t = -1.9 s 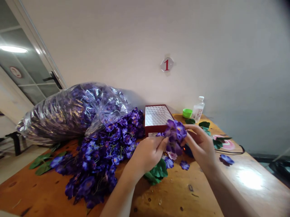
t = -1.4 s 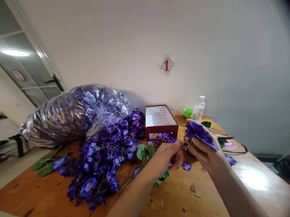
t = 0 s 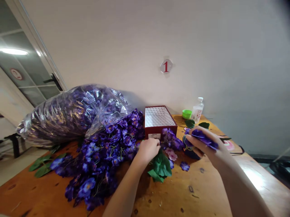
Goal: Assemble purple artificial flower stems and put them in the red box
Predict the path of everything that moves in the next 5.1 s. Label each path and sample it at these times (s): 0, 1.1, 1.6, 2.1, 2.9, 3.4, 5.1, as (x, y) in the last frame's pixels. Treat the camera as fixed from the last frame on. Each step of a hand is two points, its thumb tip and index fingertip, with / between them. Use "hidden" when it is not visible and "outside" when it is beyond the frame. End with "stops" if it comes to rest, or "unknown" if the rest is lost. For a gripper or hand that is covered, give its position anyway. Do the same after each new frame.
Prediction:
leafy artificial flower stem with purple blooms: (160, 162) (164, 133) (161, 135) (163, 142) (164, 147) (162, 147) (159, 164)
purple blossom cluster: (202, 138) hidden hidden hidden (193, 133) (195, 132) hidden
left hand: (158, 146)/(158, 148) (154, 131)/(158, 131) (153, 130)/(157, 126) (159, 133)/(160, 141) (163, 138)/(160, 146) (162, 136)/(160, 145) (172, 154)/(170, 156)
right hand: (187, 136)/(191, 139) (158, 150)/(154, 150) unknown

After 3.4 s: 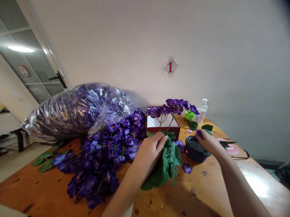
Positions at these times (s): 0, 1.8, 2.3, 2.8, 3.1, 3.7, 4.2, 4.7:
leafy artificial flower stem with purple blooms: (166, 148) (162, 166) (162, 165) (163, 166) (162, 166) (162, 165) (164, 166) (160, 148)
purple blossom cluster: (199, 134) hidden (209, 138) (209, 138) (210, 138) (201, 141) (198, 142) hidden
left hand: (166, 137)/(164, 146) (177, 155)/(173, 158) (176, 155)/(170, 158) (177, 156)/(173, 157) (176, 155)/(171, 157) (173, 152)/(168, 155) (173, 152)/(171, 153) (160, 141)/(159, 143)

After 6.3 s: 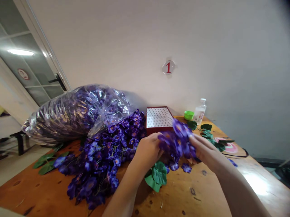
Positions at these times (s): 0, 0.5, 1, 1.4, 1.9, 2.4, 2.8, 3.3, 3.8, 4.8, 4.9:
leafy artificial flower stem with purple blooms: (157, 172) (157, 172) (157, 172) (159, 163) (165, 130) (169, 122) (160, 125) (155, 125) (158, 125) (156, 126) (155, 125)
purple blossom cluster: (178, 142) (191, 146) (204, 144) (204, 146) (183, 148) (171, 150) (166, 151) (163, 153) (163, 154) hidden hidden
left hand: (166, 141)/(166, 142) (186, 157)/(172, 165) (167, 151)/(158, 148) (156, 147)/(155, 147) (148, 123)/(150, 127) (133, 122)/(133, 117) (153, 132)/(157, 125) (153, 128)/(150, 121) (152, 129)/(156, 130) (149, 129)/(151, 127) (149, 128)/(151, 126)
right hand: (188, 135)/(179, 138) (181, 150)/(173, 138) (194, 134)/(195, 139) (192, 141)/(191, 143) (162, 165)/(155, 155) (163, 149)/(160, 150) (162, 150)/(162, 150) (159, 151)/(160, 153) (159, 154)/(159, 154) (193, 133)/(195, 136) (193, 133)/(195, 136)

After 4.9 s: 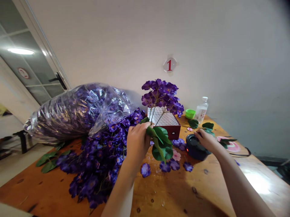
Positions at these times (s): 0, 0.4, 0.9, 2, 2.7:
leafy artificial flower stem with purple blooms: (159, 125) (160, 128) (163, 133) (172, 161) (171, 160)
left hand: (151, 128)/(153, 125) (151, 130)/(154, 128) (153, 132)/(157, 129) (173, 145)/(167, 148) (172, 144)/(165, 147)
right hand: (195, 132)/(197, 135) (195, 131)/(197, 134) (198, 131)/(201, 133) (196, 126)/(194, 132) (193, 127)/(191, 131)

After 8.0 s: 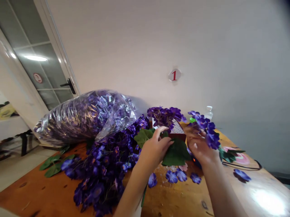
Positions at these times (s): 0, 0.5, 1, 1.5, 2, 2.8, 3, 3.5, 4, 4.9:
leafy artificial flower stem with purple blooms: (167, 142) (176, 162) (178, 167) (180, 168) (181, 162) (176, 143) (173, 139) (169, 137) (175, 150) (173, 157)
purple blossom cluster: (205, 128) (185, 142) (187, 145) (188, 147) (190, 139) hidden hidden hidden hidden (204, 140)
left hand: (171, 141)/(171, 140) (176, 151)/(177, 148) (177, 156)/(179, 155) (182, 158)/(187, 157) (185, 157)/(185, 156) (178, 148)/(179, 142) (174, 146)/(177, 140) (169, 145)/(173, 138) (175, 143)/(172, 141) (176, 147)/(170, 148)
right hand: (196, 129)/(196, 131) (188, 132)/(184, 130) (182, 154)/(180, 136) (184, 153)/(181, 128) (185, 141)/(183, 133) (202, 139)/(204, 143) (200, 141)/(202, 145) (200, 139)/(202, 142) unknown

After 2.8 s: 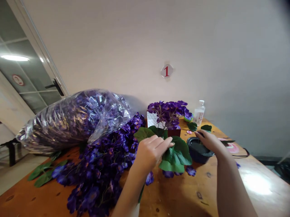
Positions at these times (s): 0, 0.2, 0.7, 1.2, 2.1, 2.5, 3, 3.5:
leafy artificial flower stem with purple blooms: (169, 140) (165, 136) (161, 134) (167, 147) (166, 153) (165, 154) (164, 154) (166, 158)
purple blossom cluster: hidden hidden hidden hidden (195, 135) (195, 135) (192, 135) (189, 132)
left hand: (170, 144)/(171, 139) (166, 143)/(169, 137) (160, 142)/(164, 136) (167, 140)/(165, 138) (168, 144)/(163, 145) (169, 144)/(163, 145) (166, 143)/(159, 147) (167, 145)/(162, 149)

